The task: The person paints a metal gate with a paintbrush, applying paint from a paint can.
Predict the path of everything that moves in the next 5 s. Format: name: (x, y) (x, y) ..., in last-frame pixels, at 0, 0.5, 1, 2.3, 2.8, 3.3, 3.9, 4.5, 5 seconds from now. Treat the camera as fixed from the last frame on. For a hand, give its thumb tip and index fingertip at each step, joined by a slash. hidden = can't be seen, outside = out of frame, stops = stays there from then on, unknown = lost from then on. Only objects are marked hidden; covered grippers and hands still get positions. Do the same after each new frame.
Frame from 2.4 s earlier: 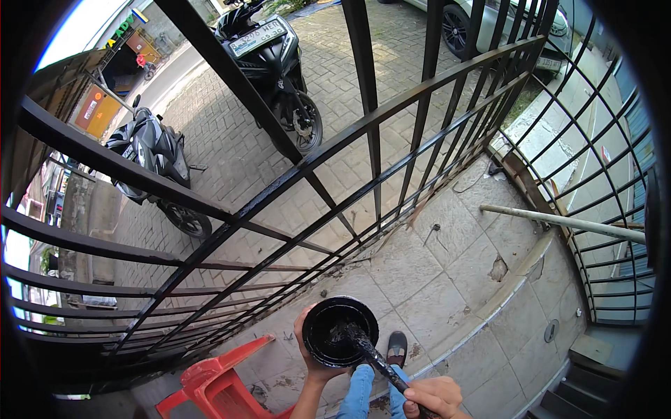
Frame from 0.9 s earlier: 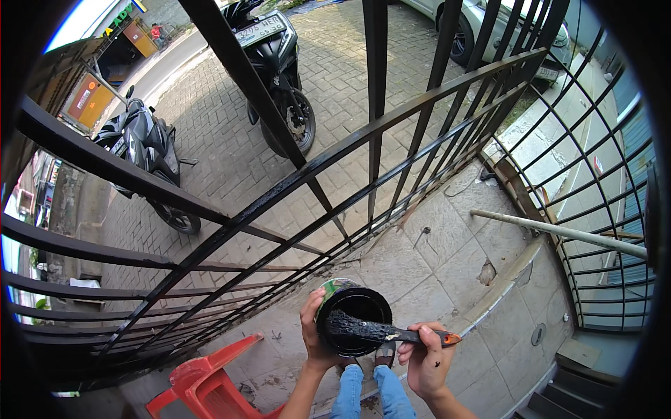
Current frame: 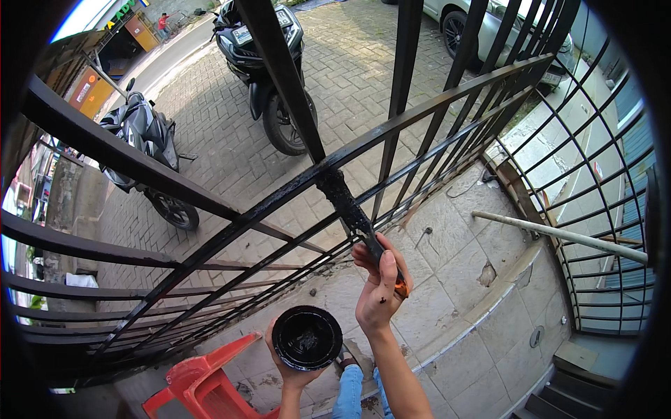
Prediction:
can of black paint: (324, 334) (309, 340) hidden (305, 342) (309, 346) (309, 350) (302, 352) (295, 349) (294, 346)
paintbrush with orange-tipped handle: (362, 230) (367, 231) (367, 227) (370, 242) (373, 229) (372, 240) (372, 237) (358, 242) (367, 238)
right hand: (391, 251)/(378, 234) (390, 247)/(379, 233) (395, 246)/(380, 229) (387, 247)/(377, 237) (400, 245)/(386, 228) (382, 246)/(377, 238) (383, 242)/(378, 237) (372, 241)/(368, 236) (377, 236)/(371, 233)

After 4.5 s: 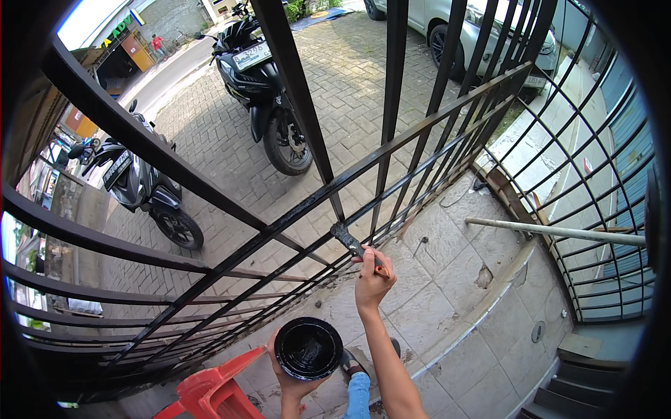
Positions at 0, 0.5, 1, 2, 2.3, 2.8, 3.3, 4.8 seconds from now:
can of black paint: (308, 349) (307, 346) (306, 342) (290, 362) (290, 367) (285, 376) (282, 372) (270, 379)
paintbrush with orange-tipped handle: (360, 250) (368, 246) (372, 238) (374, 210) (390, 126) (367, 177) (368, 194) (372, 55)
right hand: (372, 248)/(369, 245) (376, 244)/(370, 242) (397, 248)/(383, 238) (399, 208)/(379, 199) (436, 154)/(403, 132) (399, 172)/(376, 169) (396, 193)/(374, 188) (430, 45)/(383, 36)

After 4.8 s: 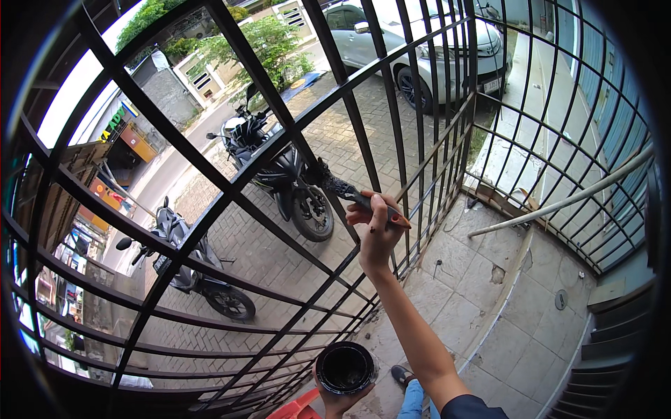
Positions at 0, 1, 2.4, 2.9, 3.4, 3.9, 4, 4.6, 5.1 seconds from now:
can of black paint: (346, 369) (344, 370) hidden hidden (339, 378) (345, 379) (345, 380) (348, 384) (361, 372)
paintbrush with orange-tipped handle: (362, 200) (345, 172) (354, 184) (361, 211) (348, 208) (366, 219) (358, 205) (391, 233) (379, 249)
right hand: (379, 190)/(363, 188) (374, 169)/(355, 163) (381, 184)/(364, 182) (374, 202)/(362, 209) (369, 203)/(353, 202) (373, 207)/(363, 216) (369, 194)/(354, 199) (396, 232)/(394, 228) (382, 243)/(381, 244)

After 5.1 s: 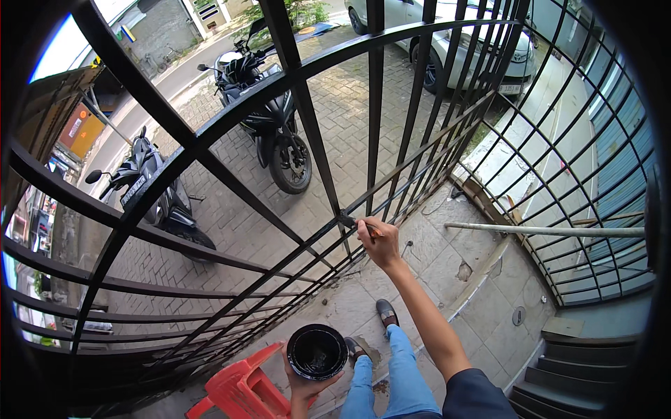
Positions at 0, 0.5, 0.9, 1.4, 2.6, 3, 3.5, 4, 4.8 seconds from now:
can of black paint: (317, 352) (334, 337) (338, 329) (335, 333) (318, 348) (311, 346) (315, 346) (314, 349) (299, 340)
paintbrush with orange-tipped handle: (359, 225) (348, 233) (377, 210) (375, 210) (348, 243) (353, 238) (355, 233) (348, 240) (352, 246)
left hand: (341, 373)/(299, 340) (363, 357)/(314, 325) (370, 350)/(319, 317) (365, 352)/(315, 322) (337, 368)/(300, 339) (337, 367)/(290, 332) (339, 367)/(296, 333) (337, 368)/(295, 334) (325, 350)/(293, 315)
right hand: (362, 220)/(361, 221) (350, 245)/(349, 236) (383, 212)/(384, 208) (376, 219)/(377, 213) (352, 257)/(347, 251) (355, 247)/(356, 238) (355, 240)/(358, 236) (342, 249)/(344, 239) (356, 252)/(358, 241)

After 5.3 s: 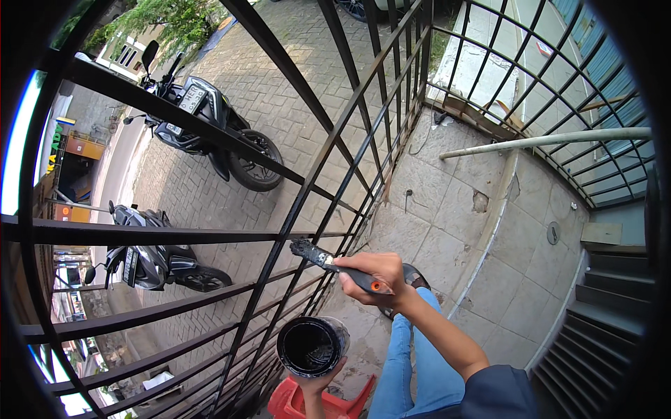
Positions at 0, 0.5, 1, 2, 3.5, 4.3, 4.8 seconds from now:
can of black paint: (312, 346) (351, 321) (323, 334) (308, 312) (325, 305) (323, 338) (323, 342)
paintbrush with orange-tipped handle: (338, 265) (377, 345) (358, 371) (363, 325) (342, 230) (327, 233) (356, 168)
left hand: (345, 361)/(301, 338) (368, 332)/(315, 306) (337, 344)/(296, 325) (333, 328)/(280, 304) (354, 323)/(306, 298) (357, 352)/(326, 332) (359, 361)/(322, 333)
right hand: (347, 276)/(342, 263) (387, 358)/(377, 349) (364, 377)/(344, 363) (372, 330)/(373, 318) (350, 240)/(348, 230) (335, 235)/(334, 228) (355, 169)/(360, 167)

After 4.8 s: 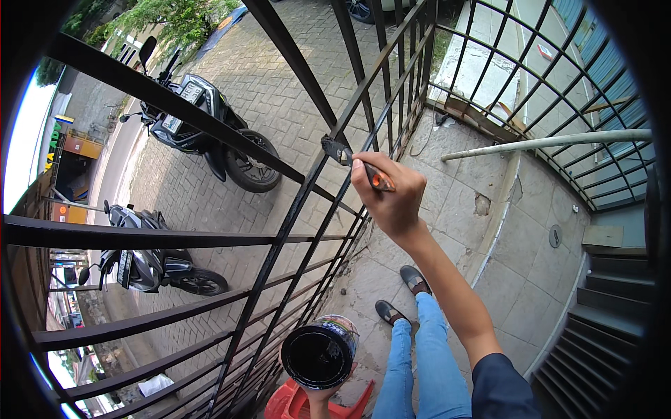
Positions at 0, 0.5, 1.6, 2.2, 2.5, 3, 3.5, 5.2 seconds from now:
paintbrush with orange-tipped handle: (356, 163) (336, 202) (323, 220) (337, 198) (353, 189) (362, 173) (384, 138) (345, 162)
left hand: (359, 371)/(318, 343) (359, 370)/(325, 347) (358, 374)/(320, 349) (357, 367)/(330, 347) (359, 367)/(333, 343) (354, 375)/(333, 357) (366, 363)/(339, 341) unknown
right hand: (356, 165)/(361, 163) (349, 193)/(350, 195) (328, 214)/(331, 216) (348, 198)/(349, 197) (361, 194)/(361, 188) (372, 173)/(372, 171) (392, 149)/(391, 144) (350, 171)/(357, 170)

